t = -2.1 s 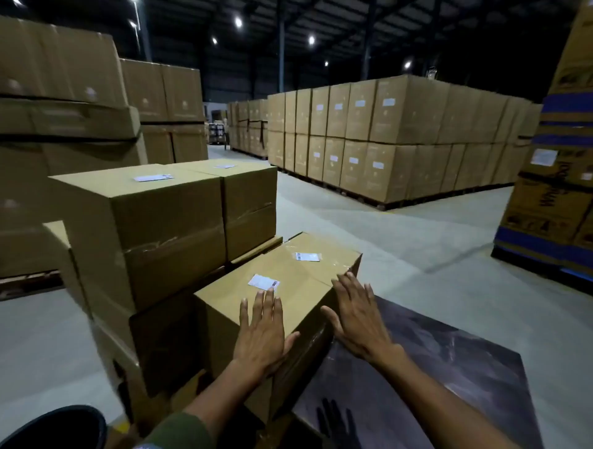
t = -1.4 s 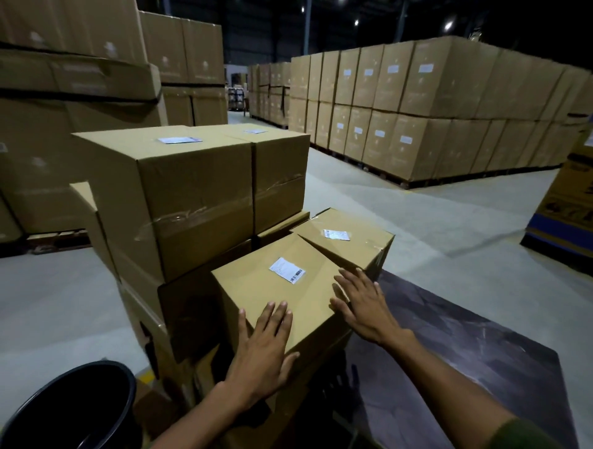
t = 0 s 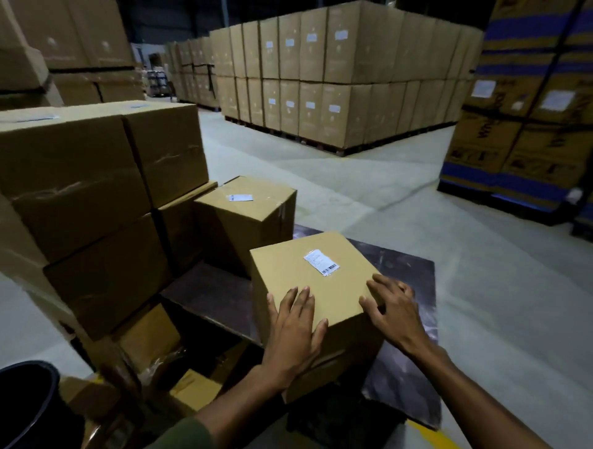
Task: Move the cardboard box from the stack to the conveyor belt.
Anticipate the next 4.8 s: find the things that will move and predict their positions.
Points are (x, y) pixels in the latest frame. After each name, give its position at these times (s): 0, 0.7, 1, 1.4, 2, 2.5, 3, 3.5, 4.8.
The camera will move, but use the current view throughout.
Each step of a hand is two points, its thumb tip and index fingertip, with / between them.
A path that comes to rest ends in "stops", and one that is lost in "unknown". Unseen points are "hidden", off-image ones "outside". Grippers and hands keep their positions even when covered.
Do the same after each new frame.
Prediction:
small cardboard box: (317, 301) (354, 275) (357, 275) (358, 277) (363, 276) (366, 278) (366, 281) (363, 285) (354, 289)
white barcode label: (322, 262) (362, 236) (361, 235) (356, 231) (357, 232) (363, 228) (356, 218) (354, 219) (363, 236)
left hand: (323, 319)/(311, 299) (335, 259)/(326, 253) (333, 254)/(327, 237) (332, 256)/(326, 236) (333, 257)/(326, 236) (332, 256)/(325, 236) (331, 256)/(326, 236) (331, 256)/(325, 236) (330, 257)/(320, 243)
right hand: (363, 297)/(368, 284) (393, 284)/(400, 274) (394, 257)/(398, 258) (357, 235)/(372, 240) (355, 240)/(367, 238) (370, 231)/(374, 245) (363, 218)/(364, 228) (360, 220)/(361, 229) (366, 238)/(363, 241)

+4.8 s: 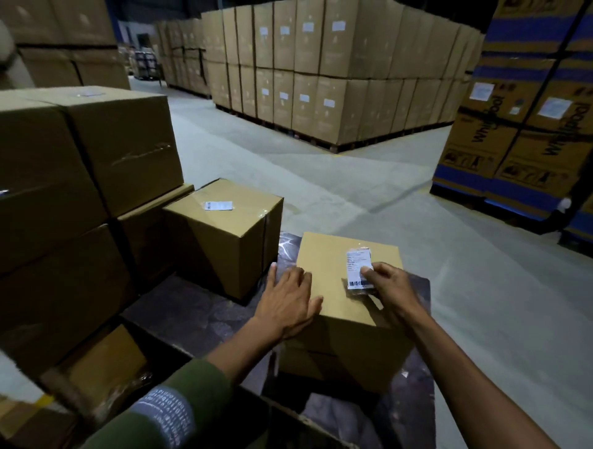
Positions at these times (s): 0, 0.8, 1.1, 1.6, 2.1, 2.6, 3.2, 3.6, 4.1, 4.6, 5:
small cardboard box: (347, 305) (347, 305) (347, 305) (347, 305) (347, 305) (347, 305) (352, 301) (381, 294) (405, 283) (410, 279) (410, 277)
white barcode label: (359, 268) outside outside outside hidden hidden hidden hidden hidden hidden hidden
left hand: (319, 292)/(308, 272) outside outside outside outside (147, 421)/(138, 361) (299, 321)/(296, 276) (331, 283)/(337, 252) (367, 267)/(372, 237) (374, 263)/(379, 234) (376, 262)/(381, 234)
right hand: (363, 270)/(358, 273) outside outside outside outside (200, 367)/(200, 367) (353, 332)/(366, 297) (384, 303)/(403, 275) (416, 283)/(432, 261) (423, 278)/(439, 258) (425, 276)/(440, 255)

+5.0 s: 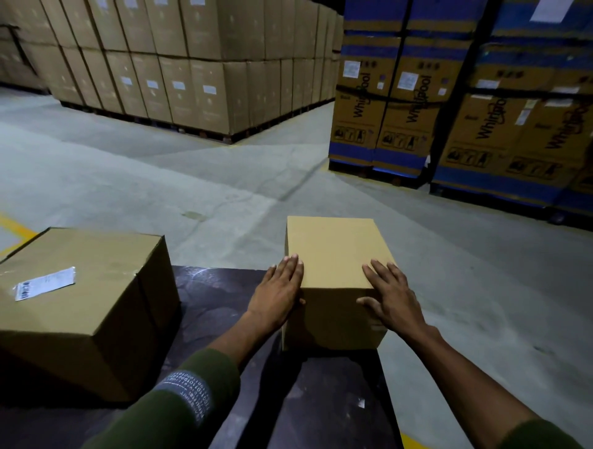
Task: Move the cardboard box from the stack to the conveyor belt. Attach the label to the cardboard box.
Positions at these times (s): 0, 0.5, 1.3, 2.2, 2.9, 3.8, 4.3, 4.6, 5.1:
taped cardboard box: (83, 313) (83, 313) (83, 313) (83, 313) (83, 313) (83, 306) (120, 311) (146, 326) (192, 373)
white barcode label: (44, 283) (44, 283) (44, 283) (44, 283) (44, 283) (41, 284) (80, 289) (109, 306) (161, 371)
left hand: (303, 295)/(300, 258) (269, 307)/(253, 264) (257, 317)/(245, 273) (292, 280)/(304, 252) (219, 312)/(204, 273) outside (32, 359)/outside (61, 380)/(32, 337) outside/(77, 410)
right hand: (358, 296)/(366, 265) (347, 293)/(361, 264) (314, 303)/(320, 278) (375, 289)/(373, 263) (285, 291)/(290, 266) (65, 339)/(70, 304) (125, 328)/(128, 297) (167, 342)/(163, 320) (228, 419)/(227, 385)

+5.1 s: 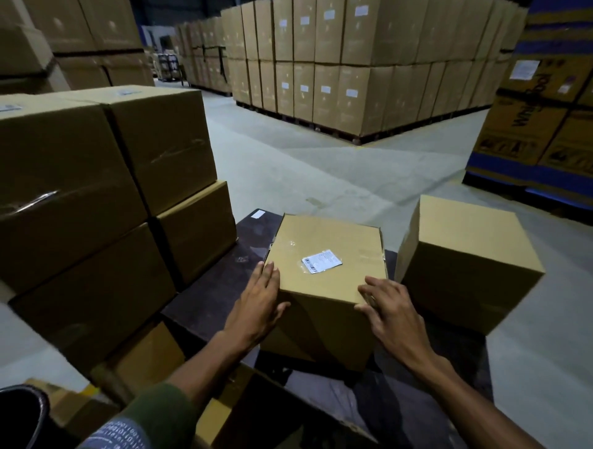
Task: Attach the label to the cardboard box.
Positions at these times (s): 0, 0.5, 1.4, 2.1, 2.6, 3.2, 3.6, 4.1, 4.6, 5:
taped cardboard box: (324, 287) (328, 294) (342, 296) (341, 291) (342, 291) (338, 291) (335, 291) (331, 293) stops
white barcode label: (322, 261) (323, 266) (320, 268) (318, 265) (322, 235) (309, 265) (316, 251) (320, 253) (327, 251) (346, 254)
left hand: (289, 299)/(276, 264) (297, 310)/(279, 259) (294, 309)/(277, 260) (293, 309)/(277, 259) (290, 321)/(278, 272) (271, 307)/(268, 267) (267, 306)/(268, 268) (268, 302)/(269, 265) (272, 303)/(270, 266) (272, 307)/(271, 265)
right hand: (359, 306)/(361, 286) (353, 276)/(353, 268) (321, 276)/(312, 260) (322, 277)/(319, 252) (327, 236)/(333, 241) (310, 263)/(318, 275) (318, 251)/(322, 260) (321, 252)/(324, 260) (328, 250)/(331, 259) (347, 252)/(349, 261)

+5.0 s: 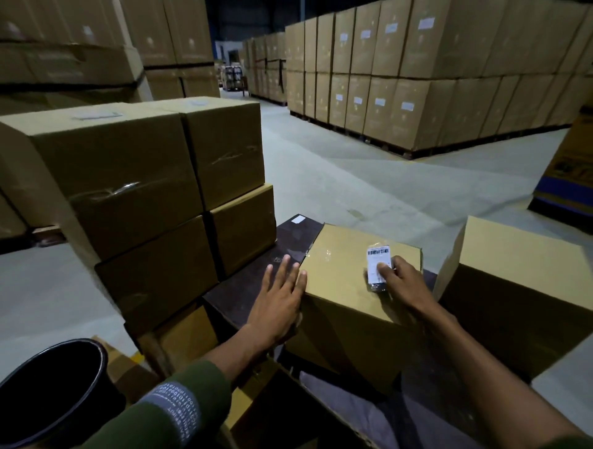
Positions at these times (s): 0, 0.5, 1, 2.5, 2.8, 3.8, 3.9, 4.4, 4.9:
small cardboard box: (517, 292) (517, 292) (517, 292) (517, 292) (517, 292) (517, 292) (517, 292) (517, 292) (496, 250)
taped cardboard box: (357, 301) (372, 297) (372, 297) (372, 297) (372, 297) (384, 276) (387, 274) (393, 265) (402, 256)
white barcode label: (378, 265) (248, 282) (39, 368) hidden hidden hidden hidden hidden hidden
left hand: (301, 305)/(304, 266) (190, 326)/(182, 283) outside (113, 384)/(103, 333) (208, 369)/(203, 317) (338, 268)/(347, 237) (341, 263)/(349, 233) (372, 254)/(378, 222) (390, 248)/(396, 219)
right hand: (379, 263)/(380, 272) (256, 291)/(257, 302) (53, 367)/(56, 364) (168, 334)/(170, 331) (258, 331)/(255, 321) (381, 274)/(389, 252) (384, 270)/(391, 249) (394, 260)/(402, 241) (493, 247)/(496, 244)

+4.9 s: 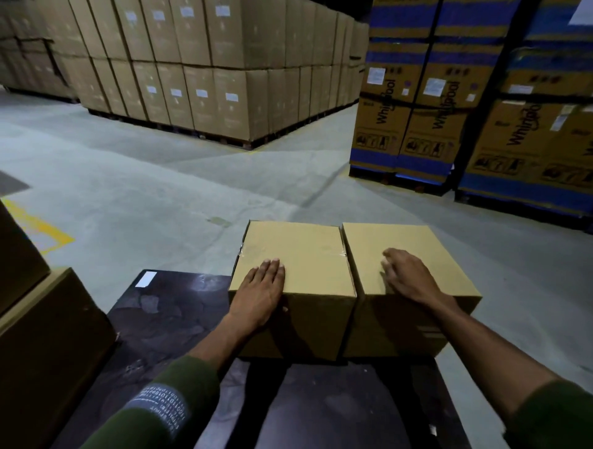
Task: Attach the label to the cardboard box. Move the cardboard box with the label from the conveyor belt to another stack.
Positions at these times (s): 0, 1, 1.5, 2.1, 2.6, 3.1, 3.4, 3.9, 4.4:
left hand: (288, 301)/(282, 260) (303, 293)/(277, 254) (123, 334)/(78, 287) unknown
right hand: (386, 263)/(385, 256) (374, 260)/(373, 248) (203, 270)/(199, 256) outside unknown

